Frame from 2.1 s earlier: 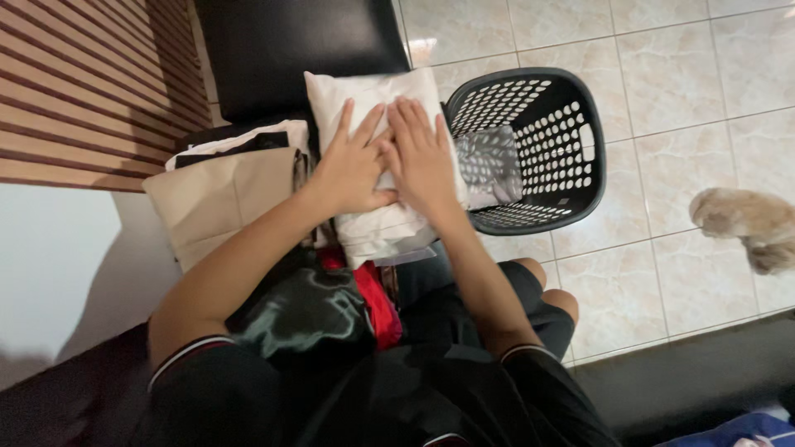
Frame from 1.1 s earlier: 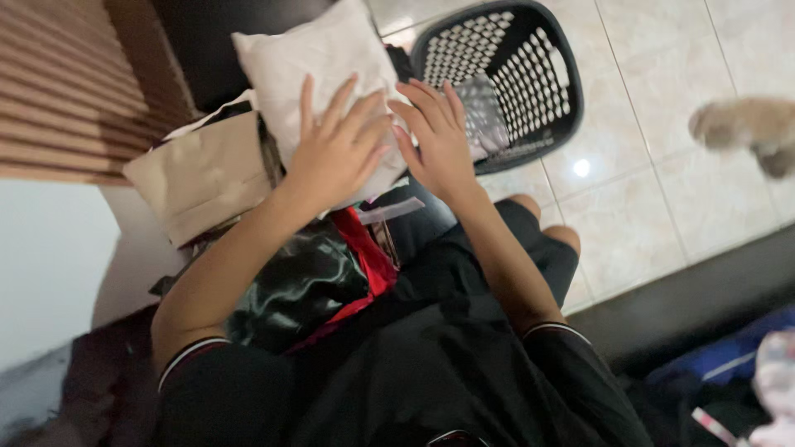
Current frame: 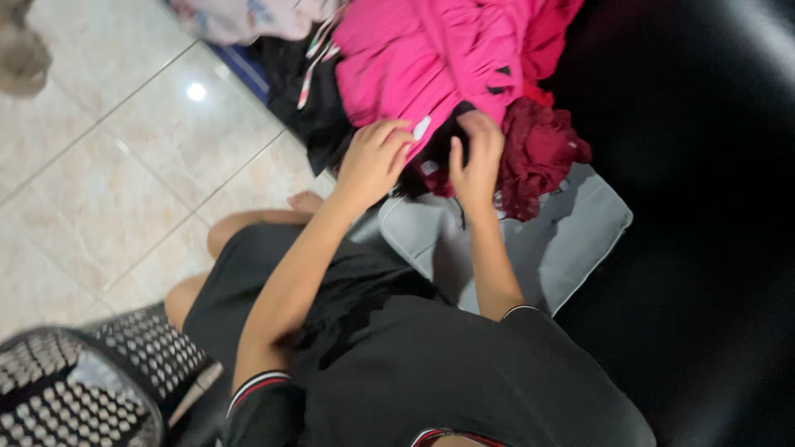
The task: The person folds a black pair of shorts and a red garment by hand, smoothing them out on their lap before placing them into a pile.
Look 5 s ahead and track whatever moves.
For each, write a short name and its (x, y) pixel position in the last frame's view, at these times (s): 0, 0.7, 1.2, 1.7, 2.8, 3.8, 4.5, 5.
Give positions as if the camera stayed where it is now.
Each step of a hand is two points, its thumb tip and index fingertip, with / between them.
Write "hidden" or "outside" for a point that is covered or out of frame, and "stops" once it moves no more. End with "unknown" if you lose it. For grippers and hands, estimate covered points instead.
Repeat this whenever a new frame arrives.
pink garment: (429, 62) (433, 53) (438, 66) (458, 81) (605, 131) stops
black smocked shorts garment: hidden hidden outside outside outside (413, 28) (357, 31) (326, 112)
left hand: (407, 149)/(410, 140) (394, 69)/outside (479, 137)/(489, 99) (418, 102)/(413, 84) (386, 90)/(384, 88) (410, 37)/outside (361, 61)/(342, 18) (256, 180)/(259, 160)
right hand: (455, 137)/(465, 118) (393, 178)/(393, 177) (485, 84)/(500, 74) (477, 104)/(503, 68) (455, 104)/(452, 94) (452, 134)/(443, 106) (459, 116)/(471, 99) (367, 169)/(363, 152)

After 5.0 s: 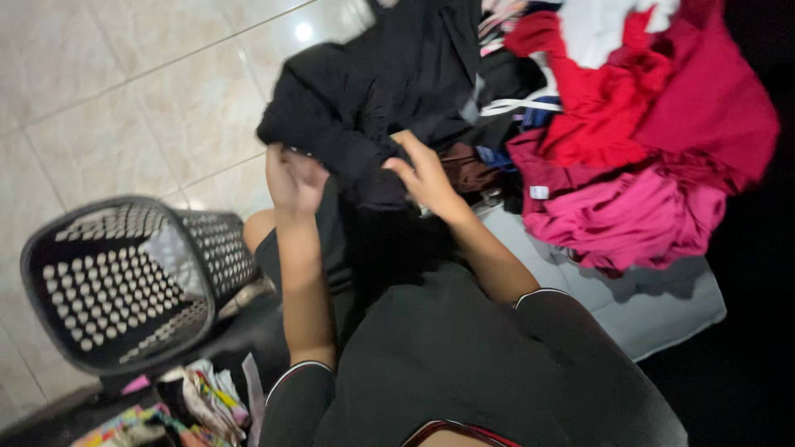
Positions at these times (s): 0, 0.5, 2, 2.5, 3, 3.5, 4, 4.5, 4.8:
black smocked shorts garment: (366, 112) (305, 215) (301, 242) (304, 229) (227, 184) (288, 208) (261, 203) (266, 220) (263, 197)
left hand: (276, 137)/(287, 114) (261, 240)/(259, 225) (285, 258)/(305, 242) (320, 233)/(322, 230) (194, 208)/(195, 187) (366, 231)/(364, 210) (372, 234)/(374, 202) (234, 186)/(245, 188) (229, 207)/(233, 215)
right hand: (389, 162)/(392, 144) (371, 135)/(372, 135) (337, 207)/(328, 182) (337, 226)/(320, 221) (325, 135)/(331, 134) (314, 200)/(310, 199) (326, 206)/(317, 203) (263, 209)/(252, 204) (312, 163)/(300, 152)

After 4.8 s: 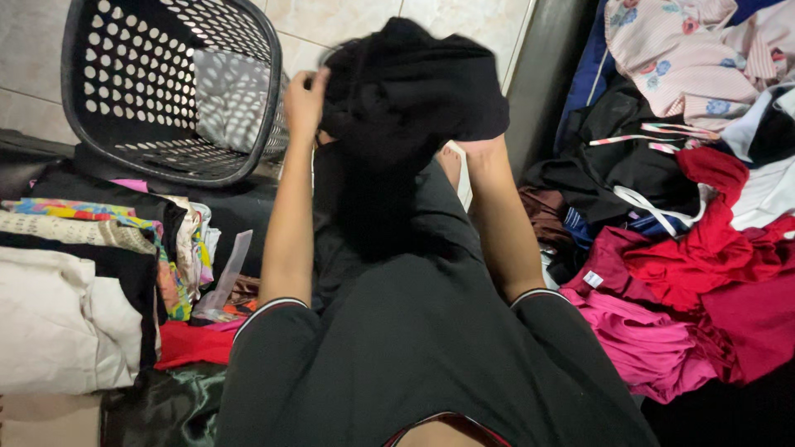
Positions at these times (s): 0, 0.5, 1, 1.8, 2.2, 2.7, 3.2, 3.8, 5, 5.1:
black smocked shorts garment: (410, 99) (429, 85) (378, 115) (390, 128) (387, 116) (386, 107) (358, 111) (370, 69) (387, 139) (380, 139)
left hand: (321, 67)/(313, 76) (427, 159)/(428, 150) (305, 106)/(310, 97) (276, 81)/(246, 50) (233, 74)/(234, 56) (238, 83)/(234, 62) (225, 73)/(221, 51) (180, 44)/(161, 9) (331, 180)/(334, 160) (303, 163)/(303, 146)
right hand: (448, 99)/(448, 81) (475, 110)/(468, 74) (425, 116)/(432, 80) (461, 121)/(454, 91) (531, 99)/(515, 72) (484, 106)/(464, 93) (463, 123)/(469, 109) (556, 20)/(546, 8) (462, 123)/(460, 115) (458, 127)/(463, 110)

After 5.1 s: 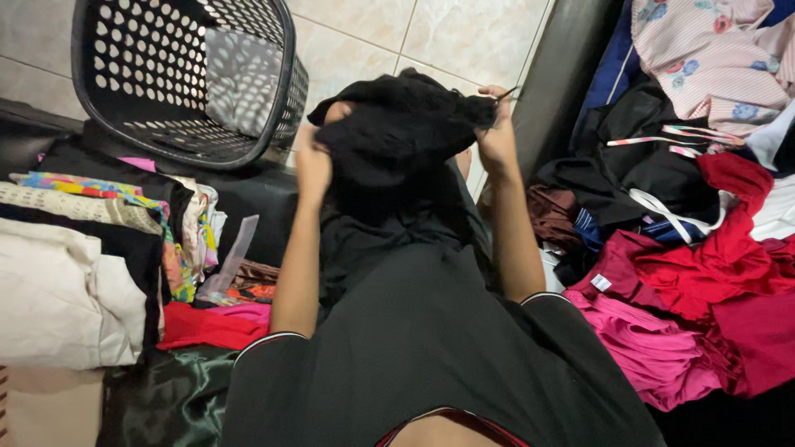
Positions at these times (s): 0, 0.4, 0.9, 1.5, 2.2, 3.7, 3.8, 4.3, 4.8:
black smocked shorts garment: (397, 124) (409, 31) (384, 113) (407, 132) (417, 138) (411, 27) (450, 39) (449, 53) (452, 25)
left hand: (317, 146)/(318, 129) (275, 17)/outside (305, 142)/(314, 133) (358, 138)/(363, 124) (437, 131)/(448, 89) unknown
right hand: (479, 115)/(485, 97) (555, 2)/outside (470, 130)/(466, 116) (470, 160)/(468, 135) (461, 130)/(453, 112) outside outside (466, 32)/(486, 4) (584, 3)/outside

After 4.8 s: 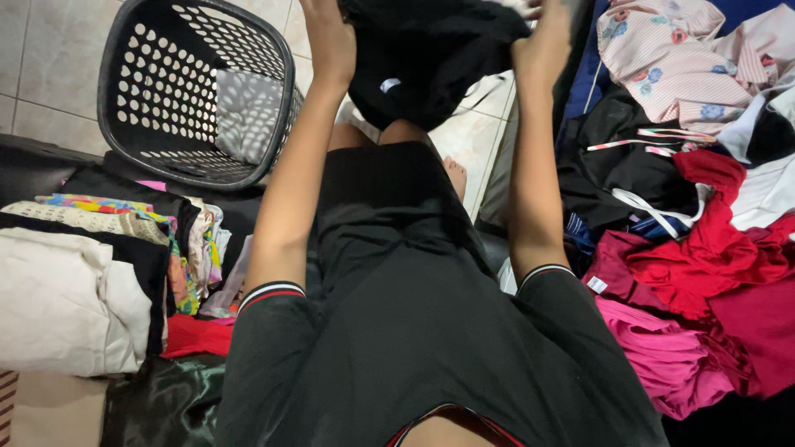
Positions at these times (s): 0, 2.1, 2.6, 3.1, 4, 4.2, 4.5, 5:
black smocked shorts garment: (425, 56) hidden (381, 183) (381, 195) (357, 95) (361, 54) (380, 48) (392, 45)

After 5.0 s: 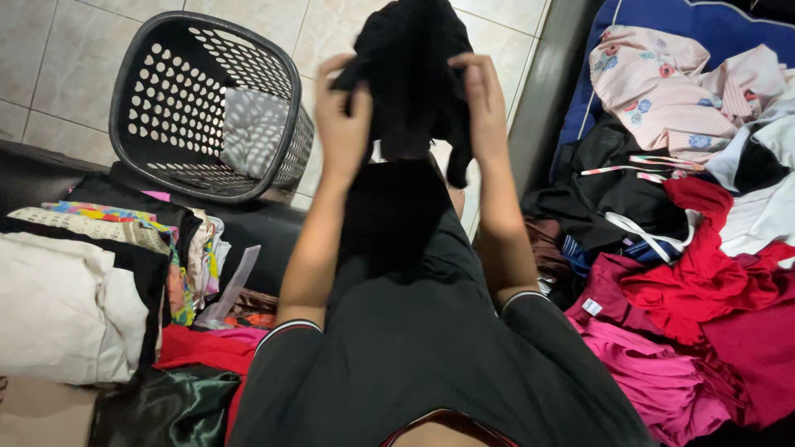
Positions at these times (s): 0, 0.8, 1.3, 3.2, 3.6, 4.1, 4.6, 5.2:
black smocked shorts garment: (410, 75) (374, 107) (404, 106) (399, 77) (413, 208) (413, 214) (398, 194) (404, 199)
left hand: (359, 83)/(352, 66) (255, 95)/(247, 84) (415, 160)/(412, 155) (377, 98)/(356, 54) (388, 299)/(403, 277) (396, 212)/(421, 216) (337, 199)/(363, 195) (373, 221)/(357, 228)
right hand: (471, 75)/(465, 67) (493, 122)/(514, 115) (416, 119)/(429, 108) (485, 53)/(486, 53) (463, 235)/(466, 232) (452, 226)/(447, 226) (447, 145)/(446, 137) (388, 191)/(383, 168)

